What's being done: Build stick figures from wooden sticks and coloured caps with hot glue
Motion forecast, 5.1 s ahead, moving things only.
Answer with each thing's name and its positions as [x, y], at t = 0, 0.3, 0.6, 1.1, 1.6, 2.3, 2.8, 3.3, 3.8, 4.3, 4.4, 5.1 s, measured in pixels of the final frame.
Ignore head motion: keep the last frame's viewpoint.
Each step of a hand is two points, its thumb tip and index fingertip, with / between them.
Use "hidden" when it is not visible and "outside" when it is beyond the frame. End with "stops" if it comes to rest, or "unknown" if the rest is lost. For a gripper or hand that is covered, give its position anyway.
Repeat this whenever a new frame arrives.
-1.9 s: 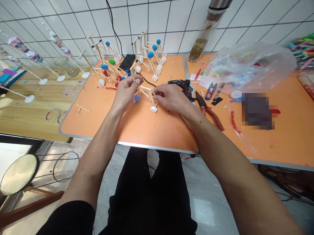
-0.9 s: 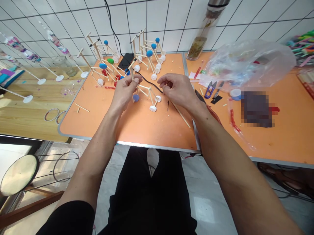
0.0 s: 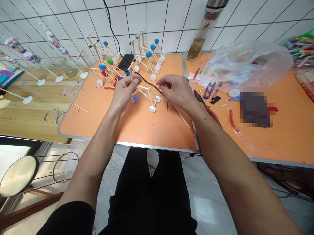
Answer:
black hot glue gun: [182, 84] [182, 84] [182, 84] [182, 84] [179, 84] [180, 83] [181, 75] [185, 67] [190, 56] [191, 53] [191, 53] [186, 59]
left hand: [140, 77]/[141, 79] [140, 77]/[141, 79] [140, 77]/[141, 80] [141, 77]/[141, 80] [140, 78]/[141, 80] [142, 78]/[140, 79] [142, 78]/[140, 78] [142, 76]/[140, 75] [140, 77]/[139, 71] [141, 76]/[138, 69] [140, 76]/[138, 70] [141, 80]/[142, 71]
right hand: [157, 87]/[155, 87] [154, 88]/[151, 87] [146, 93]/[147, 88] [188, 77]/[188, 74] [182, 94]/[186, 83] [179, 90]/[185, 82] [180, 85]/[185, 76] unknown

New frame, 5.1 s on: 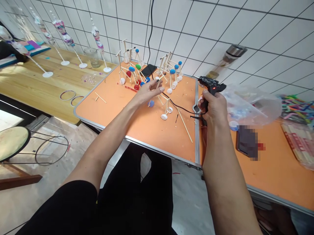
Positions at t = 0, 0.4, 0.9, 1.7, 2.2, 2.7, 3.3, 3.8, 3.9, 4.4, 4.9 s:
black hot glue gun: [211, 86] [211, 86] [208, 88] [194, 100] [199, 103] stops
right hand: [201, 92]/[207, 93] [201, 93]/[206, 93] [199, 94]/[203, 95] [193, 104]/[198, 106] [173, 105]/[169, 102] [168, 107]/[167, 107] [168, 106]/[168, 108] [168, 105]/[168, 107] [168, 105]/[168, 107] [177, 100]/[171, 97] [186, 97]/[179, 93]

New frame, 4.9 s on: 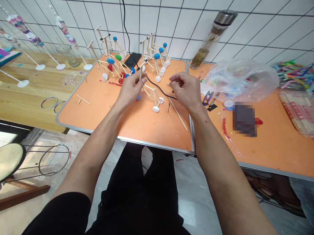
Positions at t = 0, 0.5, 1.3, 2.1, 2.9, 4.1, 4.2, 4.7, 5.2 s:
black hot glue gun: [184, 88] [184, 88] [183, 87] [191, 67] [192, 64] [200, 73] [196, 77] [190, 83] [191, 86]
right hand: [174, 83]/[166, 81] [191, 80]/[187, 79] [186, 97]/[189, 87] [181, 86]/[188, 79] [168, 74]/[175, 78] [175, 82]/[185, 80] [175, 86]/[185, 83] [179, 88]/[183, 88] [184, 86]/[185, 85]

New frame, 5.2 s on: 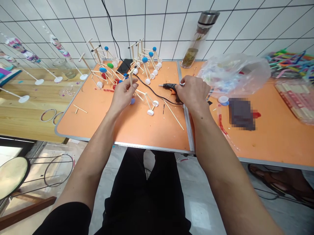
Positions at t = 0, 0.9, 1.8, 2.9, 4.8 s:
left hand: [138, 82]/[138, 81] [139, 82]/[139, 81] [138, 83]/[138, 81] [139, 88]/[137, 84] [146, 98]/[148, 102]
right hand: [176, 87]/[178, 85] [145, 94]/[146, 94] [147, 95]/[145, 96] [146, 96]/[145, 96] [144, 95]/[143, 96]

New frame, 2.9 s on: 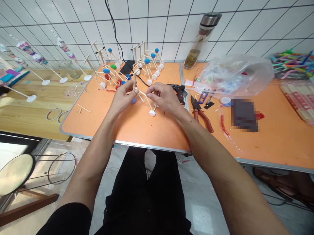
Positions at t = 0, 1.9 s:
left hand: [141, 88]/[139, 85] [148, 98]/[150, 102]

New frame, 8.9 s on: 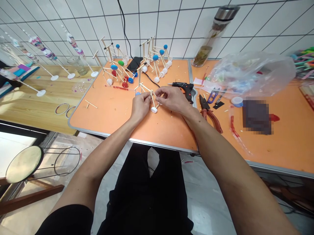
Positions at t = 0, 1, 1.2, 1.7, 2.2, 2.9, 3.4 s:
black hot glue gun: [186, 88] [186, 88] [186, 88] [186, 88] [186, 88] [183, 85] [184, 64]
right hand: [157, 99]/[154, 98] [156, 99]/[154, 99] [157, 98]/[154, 98] [158, 98]/[154, 97] [191, 87]/[190, 82] [183, 93]/[192, 84] [182, 80]/[189, 76]

